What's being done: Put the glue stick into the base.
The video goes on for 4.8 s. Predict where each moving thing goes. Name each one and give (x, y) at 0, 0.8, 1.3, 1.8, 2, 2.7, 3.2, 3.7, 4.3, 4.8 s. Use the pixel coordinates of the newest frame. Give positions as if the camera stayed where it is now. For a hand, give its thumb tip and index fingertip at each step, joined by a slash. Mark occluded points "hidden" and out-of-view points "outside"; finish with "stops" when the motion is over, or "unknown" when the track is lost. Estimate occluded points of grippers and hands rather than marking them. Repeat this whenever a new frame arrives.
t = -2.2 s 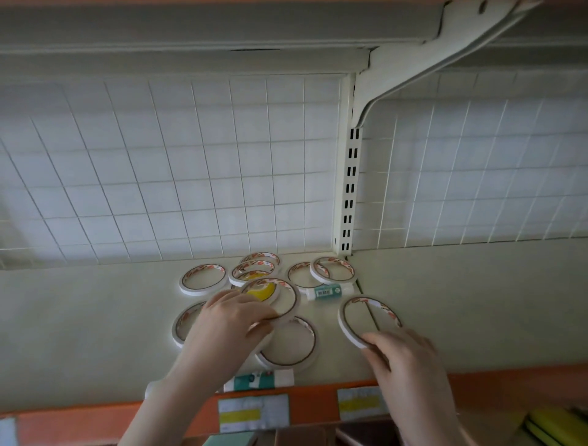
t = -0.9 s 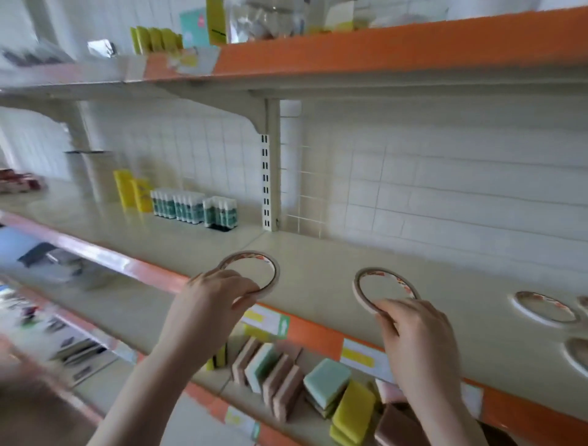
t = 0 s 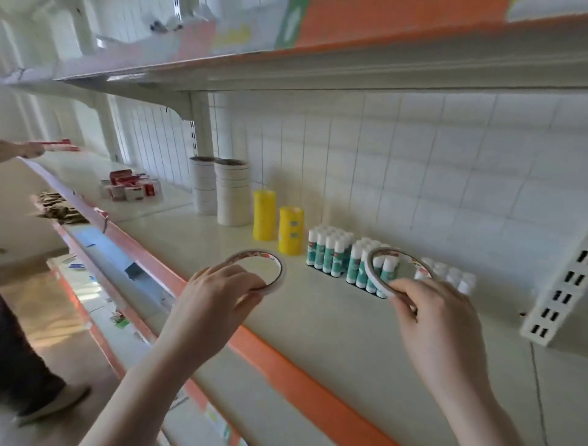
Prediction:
white tape roll: (254, 271) (158, 181) (172, 160) (179, 156) (181, 155) (192, 148) (208, 155) stops
white tape roll: (400, 273) (244, 177) (235, 156) (235, 162) (233, 162) stops
left hand: (264, 294)/(264, 292) (148, 189)/(156, 192) (164, 168)/(169, 169) (168, 162)/(174, 162) (170, 160)/(176, 161) (183, 150)/(190, 150) (200, 156)/(208, 154) (199, 158)/(199, 162) (200, 162)/(202, 161) (196, 160)/(205, 157)
right hand: (397, 308)/(396, 298) (229, 186)/(226, 183) (226, 158)/(223, 157) (225, 165)/(222, 161) (224, 166)/(221, 161) (223, 159)/(224, 154) (216, 187)/(216, 191) (228, 217)/(223, 217) (224, 216)/(223, 217) (228, 219)/(225, 220)

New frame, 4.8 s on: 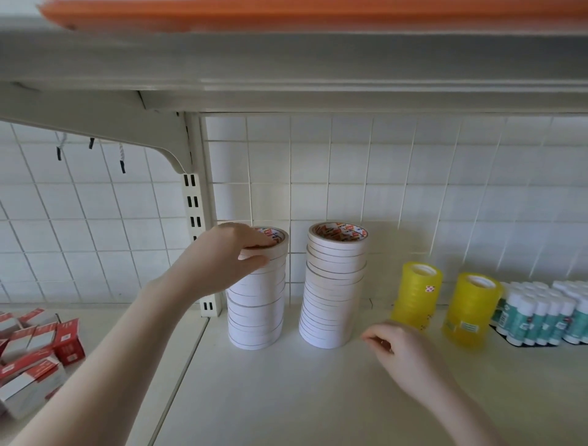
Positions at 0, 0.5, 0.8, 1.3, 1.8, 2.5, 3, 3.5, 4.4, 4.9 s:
left hand: (265, 254)/(278, 240) (269, 329)/(261, 299) (351, 382)/(335, 343) outside outside outside outside outside outside outside
right hand: (367, 338)/(361, 342) (451, 393)/(448, 378) outside/(577, 420) outside outside outside outside outside outside outside

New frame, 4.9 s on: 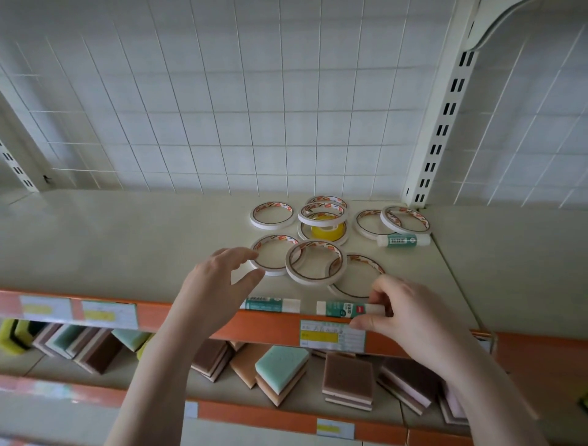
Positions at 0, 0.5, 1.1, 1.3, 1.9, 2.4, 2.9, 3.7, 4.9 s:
green and white glue stick: (269, 304) (278, 301) (288, 280) (253, 281) (37, 257) outside outside outside outside
green and white glue stick: (350, 310) (361, 295) (373, 292) (365, 288) (143, 270) outside outside outside outside
left hand: (261, 267)/(260, 250) (294, 301)/(301, 293) (293, 284)/(309, 277) (261, 274)/(270, 261) (28, 249)/(16, 238) outside outside outside outside
right hand: (343, 316)/(366, 298) (365, 297)/(370, 283) (375, 287)/(379, 271) (359, 273)/(364, 263) (139, 260)/(149, 257) outside outside outside outside

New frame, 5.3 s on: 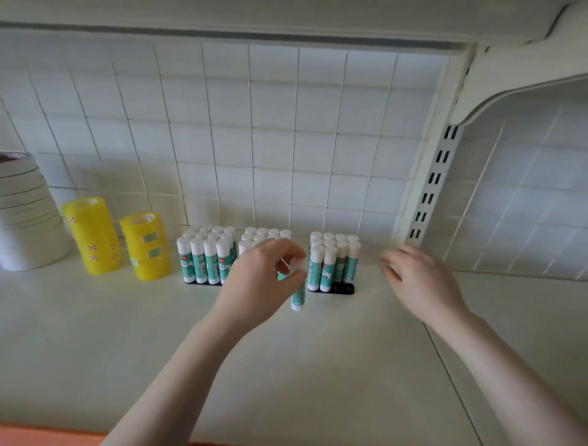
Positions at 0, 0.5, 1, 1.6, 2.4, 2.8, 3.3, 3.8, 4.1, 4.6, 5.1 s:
green and white glue stick: (299, 287) (349, 266) (342, 271) stops
left hand: (298, 268)/(303, 263) (356, 245)/(361, 236) (342, 257)/(347, 248) (342, 261)/(346, 255) (345, 292)/(340, 262) (440, 346)/(415, 297) outside outside outside outside outside
right hand: (386, 261)/(382, 261) (413, 298)/(410, 306) (416, 300)/(409, 304) (411, 302)/(404, 304) (501, 320)/(500, 307) outside outside outside outside outside outside

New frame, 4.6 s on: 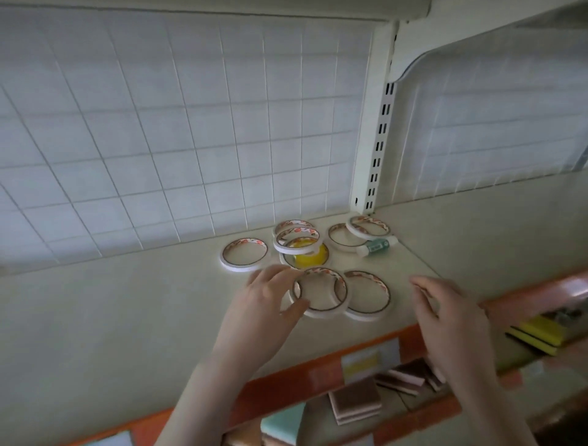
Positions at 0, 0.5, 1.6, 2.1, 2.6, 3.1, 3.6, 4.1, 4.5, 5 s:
white tape roll: (319, 292) (322, 290) (187, 323) outside hidden hidden hidden hidden hidden hidden
white tape roll: (362, 294) (362, 294) (321, 284) (110, 358) outside outside outside hidden hidden hidden
left hand: (309, 297)/(308, 271) (334, 316)/(332, 308) (211, 358)/(213, 338) outside unknown
right hand: (416, 294)/(413, 283) (411, 293)/(411, 284) (329, 303)/(329, 307) (102, 405)/(107, 398) outside outside unknown

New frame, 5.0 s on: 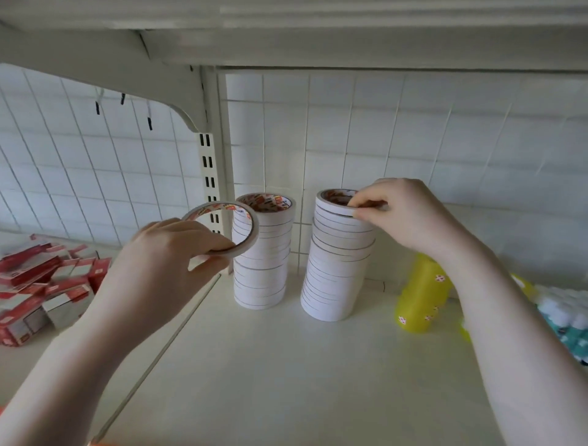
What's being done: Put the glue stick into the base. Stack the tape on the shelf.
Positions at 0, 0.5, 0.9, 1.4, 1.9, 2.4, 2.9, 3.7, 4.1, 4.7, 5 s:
white tape roll: (221, 229) (230, 216) (251, 185) (268, 198) (270, 200) (272, 198) (272, 199) (268, 201) (268, 201) hidden hidden
left hand: (221, 263)/(229, 257) (228, 247)/(238, 241) (252, 204)/(264, 194) (275, 208)/(281, 201) (274, 217)/(279, 208) (278, 216)/(285, 207) (278, 219)/(283, 208) (256, 281)/(254, 237) (355, 384)/(351, 331) outside unknown
right hand: (355, 208)/(345, 207) (359, 216)/(349, 210) (385, 224)/(375, 210) (385, 300)/(376, 292) (377, 316)/(370, 314) (378, 321)/(371, 320) (380, 319)/(370, 316) (421, 324)/(420, 317) outside unknown

